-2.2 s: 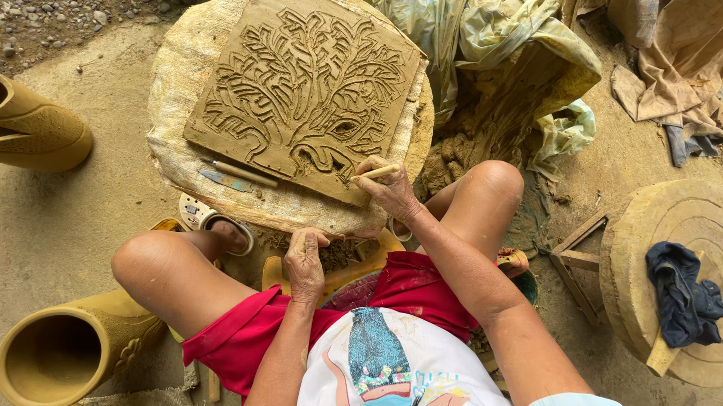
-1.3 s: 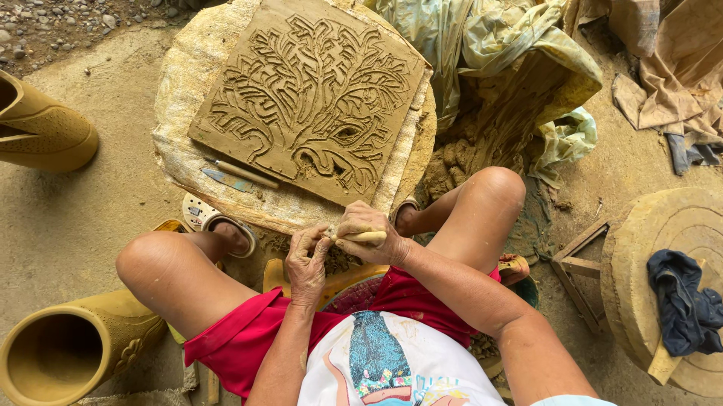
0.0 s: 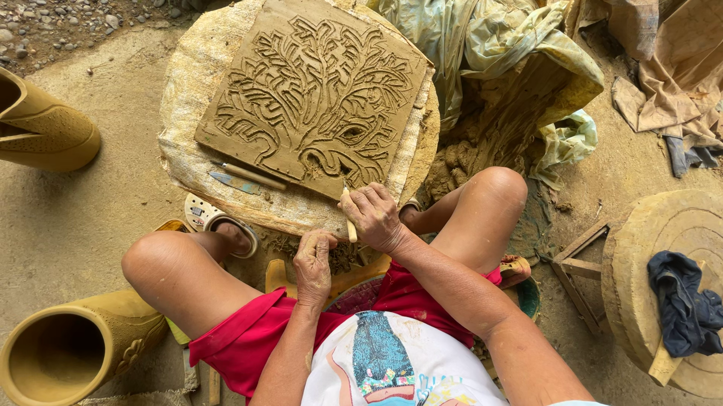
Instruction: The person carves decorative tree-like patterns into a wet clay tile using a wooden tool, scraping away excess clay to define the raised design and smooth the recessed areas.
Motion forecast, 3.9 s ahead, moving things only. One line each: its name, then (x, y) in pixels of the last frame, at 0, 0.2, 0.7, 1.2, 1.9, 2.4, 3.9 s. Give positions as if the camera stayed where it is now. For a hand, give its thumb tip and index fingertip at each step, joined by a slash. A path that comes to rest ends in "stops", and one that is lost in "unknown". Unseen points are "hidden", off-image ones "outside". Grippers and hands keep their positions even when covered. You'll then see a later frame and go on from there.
wooden carving tool: (349, 215) (349, 214) (384, 230) (389, 201) (364, 161) (340, 161) (339, 162)
left hand: (325, 235)/(333, 242) (326, 235)/(333, 242) (336, 239)/(327, 223) (327, 236)/(334, 243) (294, 236)/(264, 239) (303, 231)/(259, 229) (302, 233)/(255, 228)
right hand: (341, 206)/(343, 194) (345, 207)/(345, 195) (358, 226)/(367, 230) (366, 207)/(363, 209) (350, 178)/(349, 176) (327, 181)/(332, 178) (326, 182)/(331, 177)

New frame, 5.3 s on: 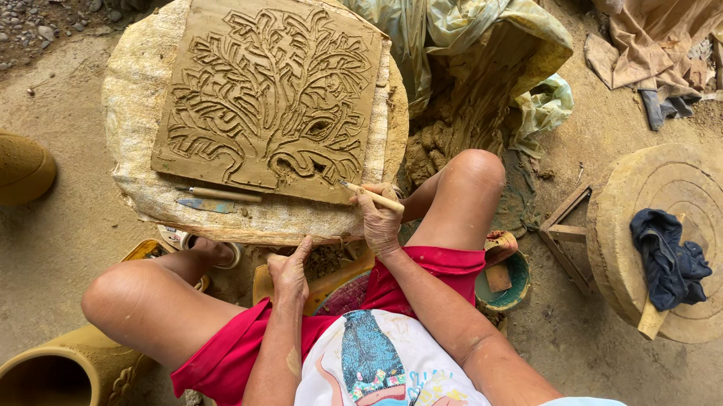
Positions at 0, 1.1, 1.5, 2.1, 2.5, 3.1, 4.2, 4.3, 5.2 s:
wooden carving tool: (374, 197) (371, 201) (370, 198) (377, 200) (371, 234) (360, 183) (329, 161) (329, 160) (349, 199)
left hand: (309, 239)/(292, 257) (316, 238)/(304, 246) (315, 239)/(298, 233) (317, 246)/(299, 257) (318, 254)/(315, 248) (306, 245)/(311, 251) (290, 241)/(296, 250) (289, 241)/(295, 250) (300, 244)/(299, 250)
right hand: (362, 191)/(363, 186) (359, 192)/(360, 191) (360, 191)/(360, 191) (365, 191)/(365, 190) (350, 237)/(348, 236) (338, 199)/(336, 201) (321, 177)/(322, 172) (323, 176)/(325, 171) (331, 212)/(332, 220)

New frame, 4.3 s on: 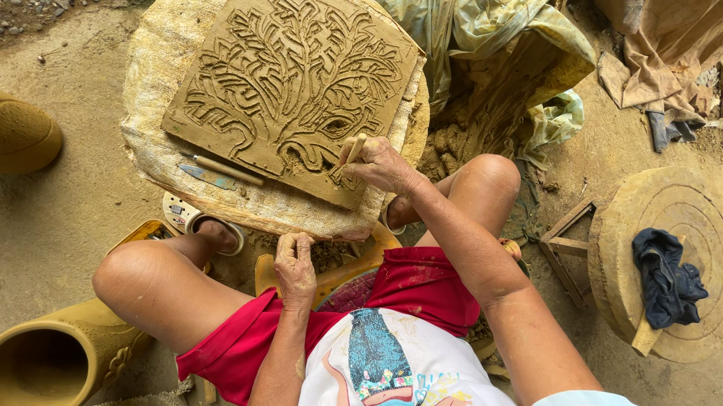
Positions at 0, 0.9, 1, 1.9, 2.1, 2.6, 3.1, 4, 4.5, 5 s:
wooden carving tool: (351, 155) (371, 196) (364, 233) (388, 196) (389, 194) (390, 192) (394, 200) (374, 222) (370, 213) (369, 214)
left hand: (303, 234)/(308, 243) (316, 238)/(313, 244) (334, 248)/(319, 241) (336, 245)/(328, 229) (339, 246)/(333, 230) (345, 246)/(340, 230) (346, 244)/(341, 228) (344, 243)/(342, 237) stops
right hand: (344, 171)/(345, 165) (352, 208)/(352, 216) (346, 234)/(347, 242) (372, 192)/(374, 185) (374, 190)/(375, 184) (374, 188)/(376, 183) (375, 194)/(372, 195) (366, 213)/(368, 201) (363, 204)/(365, 193) (362, 202)/(364, 192)

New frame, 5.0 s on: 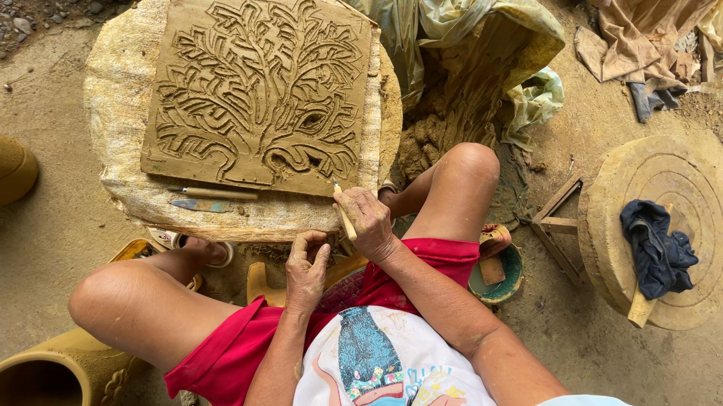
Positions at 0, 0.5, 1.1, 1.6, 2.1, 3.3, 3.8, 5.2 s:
wooden carving tool: (345, 213) (347, 214) (351, 216) (366, 217) (364, 175) (361, 176) (364, 194) (360, 203)
left hand: (328, 246)/(324, 236) (326, 246)/(322, 237) (319, 244)/(316, 236) (313, 244)/(309, 239) (306, 242)/(303, 241) (299, 242)/(296, 242) (297, 241)/(294, 241) (305, 244)/(300, 235)
right hand: (338, 202)/(338, 192) (339, 204)/(339, 194) (344, 210)/(342, 198) (348, 203)/(345, 198) (345, 177)/(344, 175) (344, 181)/(341, 178) (348, 193)/(342, 190) (341, 198)/(342, 192)

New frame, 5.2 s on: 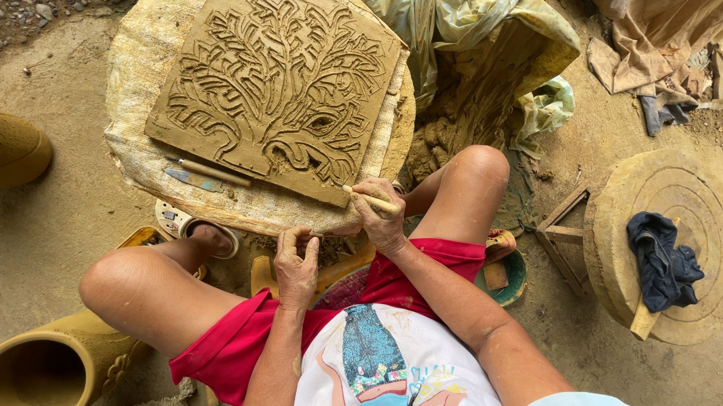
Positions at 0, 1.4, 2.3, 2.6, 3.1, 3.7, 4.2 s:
wooden carving tool: (372, 200) (395, 168) (340, 163) (321, 172) (310, 175) stops
left hand: (316, 239)/(310, 230) (316, 239)/(308, 233) (274, 234)/(246, 242) (268, 231)/(239, 236) stops
right hand: (354, 195)/(355, 188) (372, 175)/(373, 169) (317, 182)/(322, 178) (303, 190)/(307, 184) (300, 194)/(299, 186) (302, 196)/(299, 186) (303, 187)/(301, 180)

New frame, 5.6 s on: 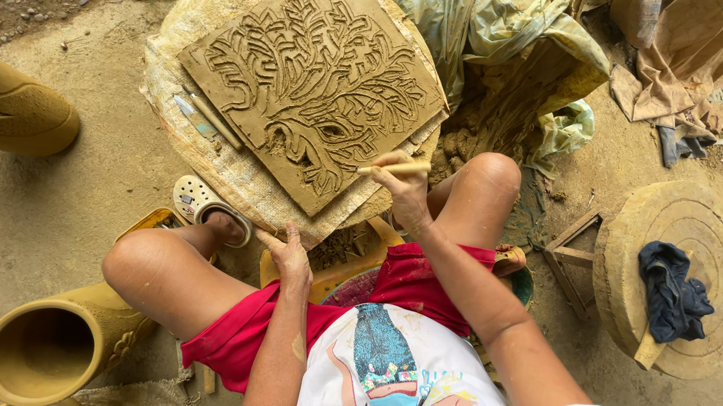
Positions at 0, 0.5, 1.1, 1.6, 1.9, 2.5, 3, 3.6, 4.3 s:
wooden carving tool: (395, 169) (388, 185) (387, 185) (387, 185) (385, 193) (381, 204) (400, 210) (393, 194) (392, 195)
left hand: (291, 221)/(256, 228) (304, 225)/(264, 217) (311, 224)/(292, 217) (314, 224)/(290, 221) (315, 224)/(303, 235) (322, 224)/(315, 238) (355, 250)/(356, 267) (318, 236)/(320, 249) (321, 233)/(320, 250)
right hand: (375, 167)/(374, 165) (375, 183)/(376, 181) (375, 181)/(375, 178) (375, 181)/(373, 177) (379, 187)/(372, 176) (370, 196)/(372, 193) (386, 203)/(388, 201) (380, 190)/(380, 185) (379, 189)/(381, 187)

